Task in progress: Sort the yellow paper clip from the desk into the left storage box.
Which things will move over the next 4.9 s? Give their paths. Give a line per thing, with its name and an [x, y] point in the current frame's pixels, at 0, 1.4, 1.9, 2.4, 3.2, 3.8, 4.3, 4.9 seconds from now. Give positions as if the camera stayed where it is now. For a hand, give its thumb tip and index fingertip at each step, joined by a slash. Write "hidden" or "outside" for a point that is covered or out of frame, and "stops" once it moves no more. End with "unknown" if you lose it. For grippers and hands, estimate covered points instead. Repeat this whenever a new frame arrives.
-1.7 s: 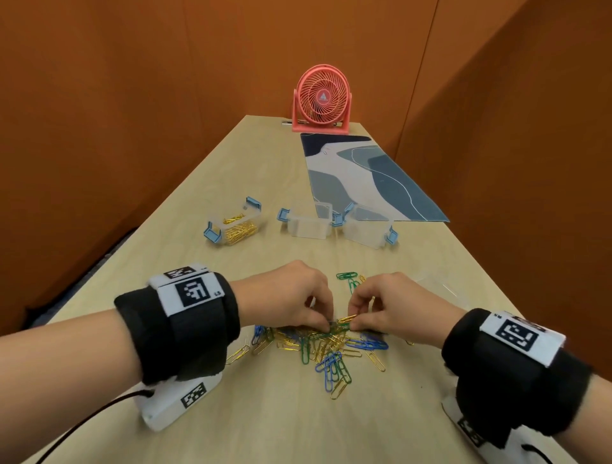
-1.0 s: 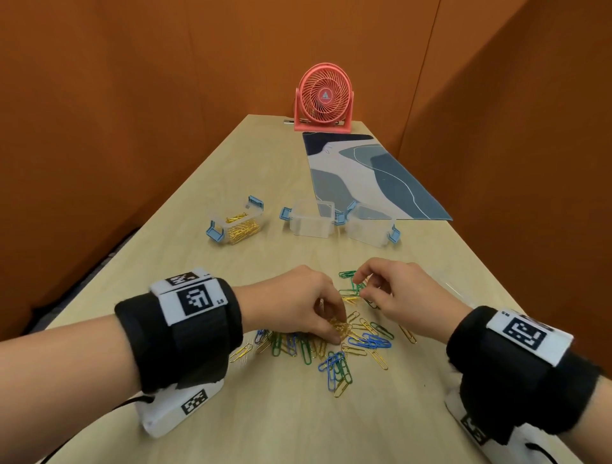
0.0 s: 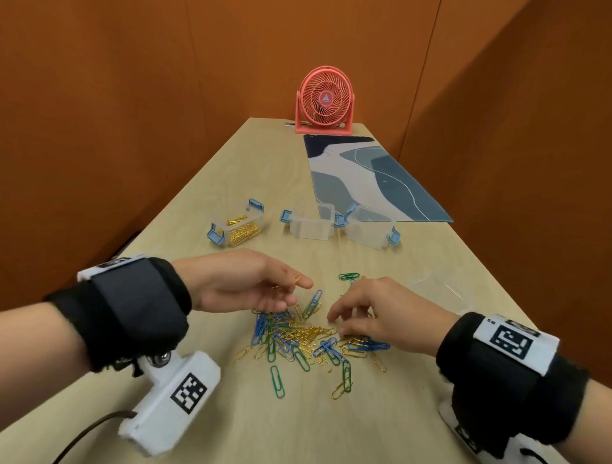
left hand: [294, 282]/[312, 289] [318, 351]/[319, 329] [321, 310]/[315, 314] [326, 337]/[318, 331] [293, 284]/[306, 285] [368, 340]/[341, 327] [353, 342]/[356, 315] [352, 339]/[333, 334]
right hand: [329, 324]/[321, 316] [316, 336]/[315, 327] [320, 323]/[323, 322] [323, 332]/[326, 341] [325, 333]/[336, 323] [386, 328]/[377, 333] [375, 346]/[361, 328] [371, 339]/[379, 345]

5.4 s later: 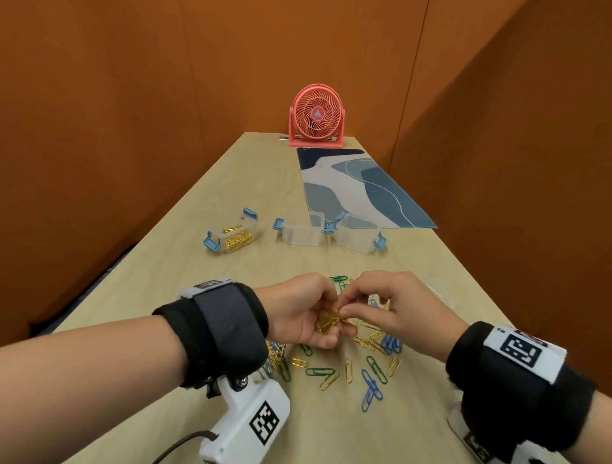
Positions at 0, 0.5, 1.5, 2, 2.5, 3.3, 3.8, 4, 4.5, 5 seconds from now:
bunch of yellow paper clips: [328, 323] [324, 316] [316, 303] [258, 235] [239, 237] hidden hidden hidden hidden hidden
left hand: [336, 301]/[352, 313] [372, 355]/[358, 345] [338, 291]/[346, 297] [276, 230]/[272, 227] [267, 198]/[268, 209] [327, 296]/[326, 287] [346, 290]/[353, 289] [328, 282]/[335, 286] [328, 324]/[337, 318] [359, 328]/[354, 320]
right hand: [337, 309]/[336, 309] [364, 343]/[359, 322] [340, 293]/[336, 297] [333, 356]/[347, 320] [356, 321]/[345, 320] [357, 312]/[354, 303] [375, 290]/[347, 275] [375, 294]/[347, 284] [347, 313]/[347, 316] [376, 293]/[363, 300]

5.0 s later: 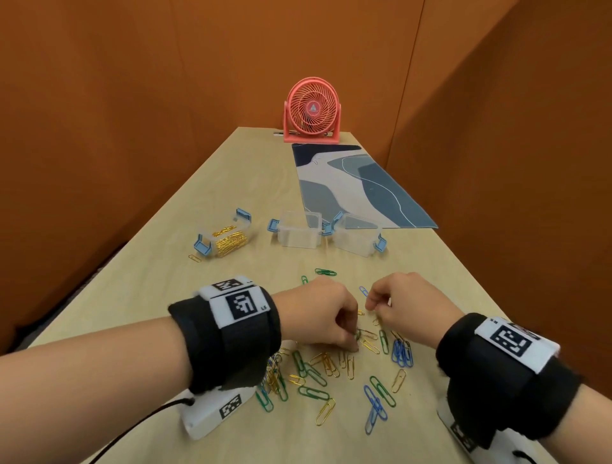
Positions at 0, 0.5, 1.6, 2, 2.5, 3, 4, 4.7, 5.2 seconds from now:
bunch of yellow paper clips: hidden hidden hidden hidden [332, 350] [314, 351] hidden [275, 312] hidden
left hand: [360, 340]/[354, 330] [353, 322]/[365, 323] [337, 342]/[357, 346] [344, 385]/[357, 334] [304, 351]/[317, 327] [310, 374]/[319, 345] [295, 318]/[303, 324] [299, 341]/[294, 336] [292, 343]/[282, 345]
right hand: [377, 300]/[364, 309] [374, 317]/[361, 324] [357, 323]/[354, 324] [343, 378]/[339, 331] [331, 381]/[315, 326] [322, 363]/[301, 335] [325, 327]/[335, 338] [293, 374]/[301, 352] [309, 338]/[313, 343]

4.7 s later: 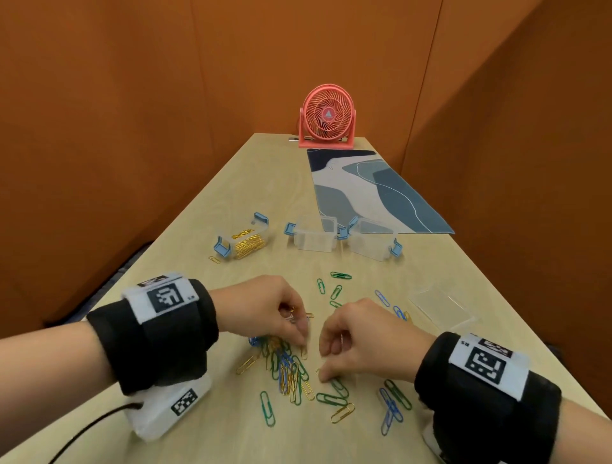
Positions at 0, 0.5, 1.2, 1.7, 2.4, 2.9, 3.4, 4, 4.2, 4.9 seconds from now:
left hand: [316, 341]/[310, 336] [308, 344]/[298, 345] [316, 341]/[302, 343] [299, 289]/[291, 294] [237, 190]/[242, 208] [235, 306]/[259, 301] [277, 340]/[289, 310] [273, 291]/[286, 285] [271, 293]/[283, 296] [272, 332]/[274, 325]
right hand: [309, 373]/[317, 352] [325, 339]/[329, 344] [331, 310]/[320, 306] [291, 300]/[284, 291] [316, 380]/[306, 375] [308, 371]/[288, 344] [297, 338]/[279, 317] [309, 317]/[308, 323] [313, 309]/[310, 310] [292, 323]/[285, 315]

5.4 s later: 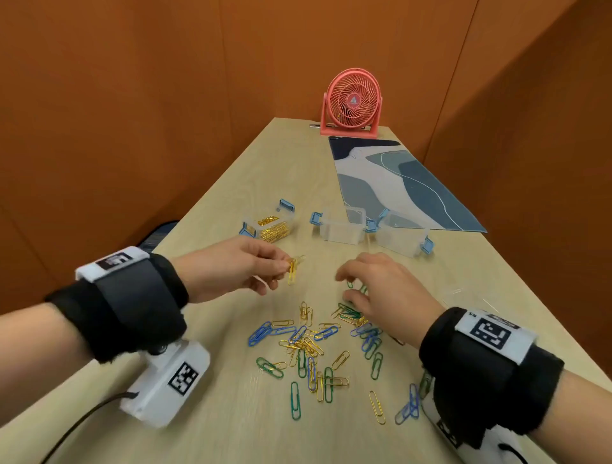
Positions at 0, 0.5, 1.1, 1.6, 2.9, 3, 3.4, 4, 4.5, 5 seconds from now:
bunch of yellow paper clips: [292, 269] [258, 292] [253, 301] hidden hidden [243, 307] hidden hidden hidden [296, 320]
left hand: [287, 266]/[291, 276] [275, 274]/[271, 291] [284, 299]/[279, 308] [296, 323]/[287, 328] [277, 298]/[257, 296] [271, 307]/[258, 295] [287, 360]/[298, 328] [292, 343]/[288, 338] [289, 326]/[270, 333] [311, 296]/[325, 318]
right hand: [342, 284]/[329, 272] [321, 318]/[308, 316] [327, 297]/[323, 301] [326, 295]/[317, 295] [314, 323]/[301, 305] [311, 344]/[293, 319] [320, 335]/[281, 326] [312, 342]/[280, 331] [314, 331]/[317, 334] [305, 297]/[300, 297]

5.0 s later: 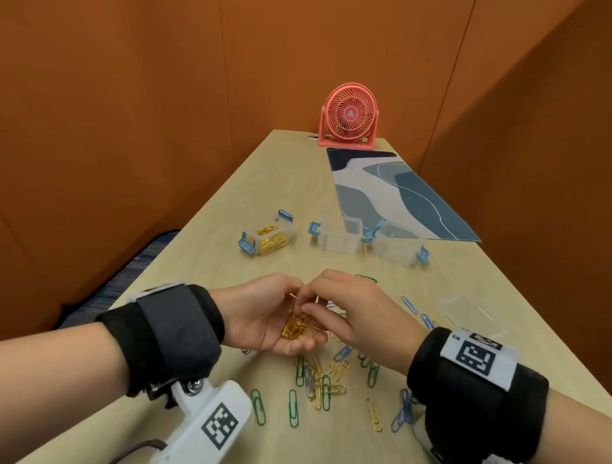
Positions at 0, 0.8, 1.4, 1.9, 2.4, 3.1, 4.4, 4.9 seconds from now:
bunch of yellow paper clips: [295, 327] [270, 230] hidden hidden hidden hidden hidden hidden
green paper clip: [293, 408] [293, 408] [293, 408] [293, 408] [293, 408] [266, 376] [238, 379] [238, 379]
yellow paper clip: [373, 414] [373, 414] [373, 414] [373, 414] [373, 414] [373, 414] [373, 414] [355, 424]
bunch of blue paper clips: [402, 411] [403, 409] [353, 373] [358, 375] [362, 378] stops
left hand: [309, 304]/[323, 326] [285, 203]/[284, 211] [289, 377]/[292, 356] [302, 363]/[297, 360] [285, 322]/[283, 323] [279, 369]/[280, 362] [279, 364]/[272, 342] [282, 349]/[283, 346]
right hand: [303, 304]/[298, 305] [400, 437]/[391, 377] [350, 383]/[344, 354] [325, 363]/[323, 364] [333, 323]/[331, 330] [332, 347]/[335, 354] [319, 397]/[321, 382] [347, 418]/[348, 383]

